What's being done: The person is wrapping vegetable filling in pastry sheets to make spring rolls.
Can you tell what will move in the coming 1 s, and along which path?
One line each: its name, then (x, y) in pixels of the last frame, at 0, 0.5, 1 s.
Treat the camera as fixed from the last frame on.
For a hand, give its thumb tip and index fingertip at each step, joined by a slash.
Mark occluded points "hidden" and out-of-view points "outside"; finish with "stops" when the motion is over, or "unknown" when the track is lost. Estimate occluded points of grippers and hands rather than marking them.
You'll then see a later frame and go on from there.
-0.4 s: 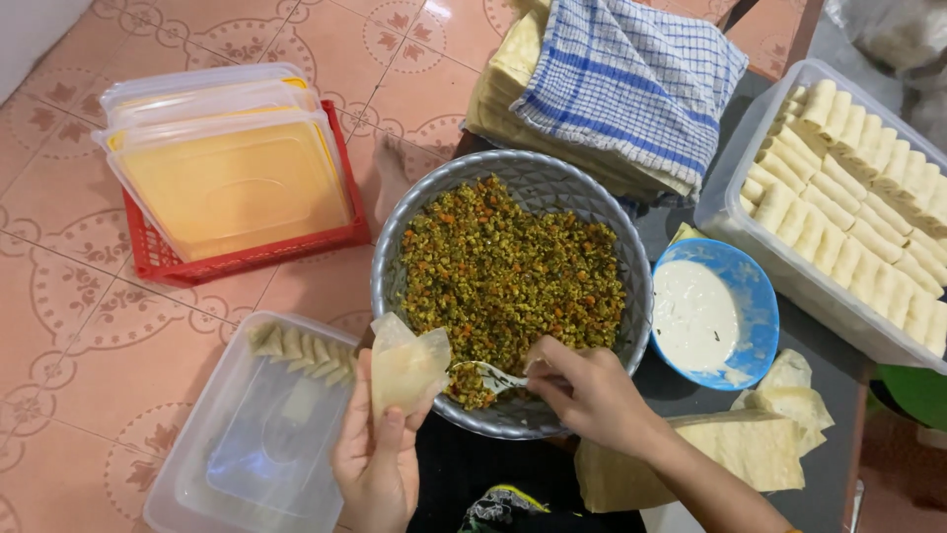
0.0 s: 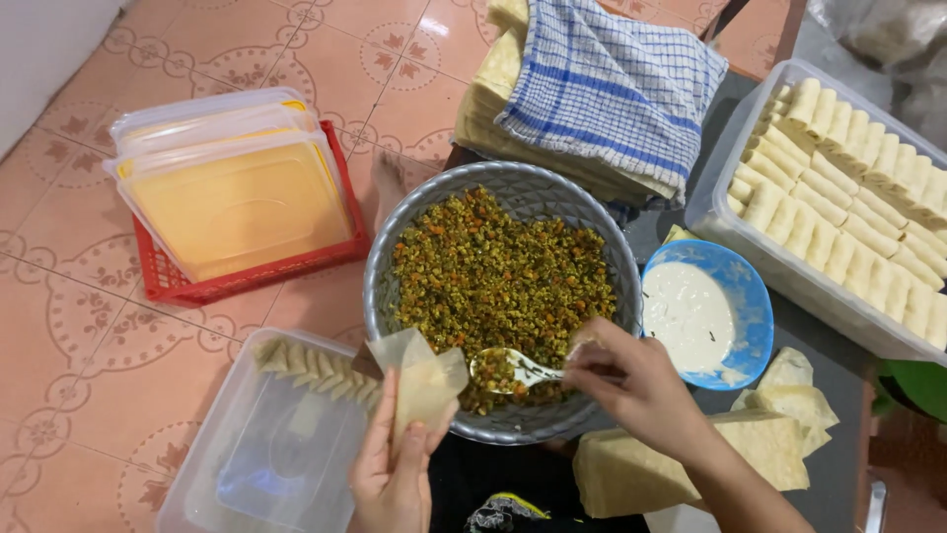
folded pastry sheet cone: (422, 385) (460, 387) (404, 394)
metal spoon: (533, 370) (540, 347) (539, 370)
left hand: (417, 424)/(395, 374) (429, 437)/(416, 373) (387, 437)/(362, 381)

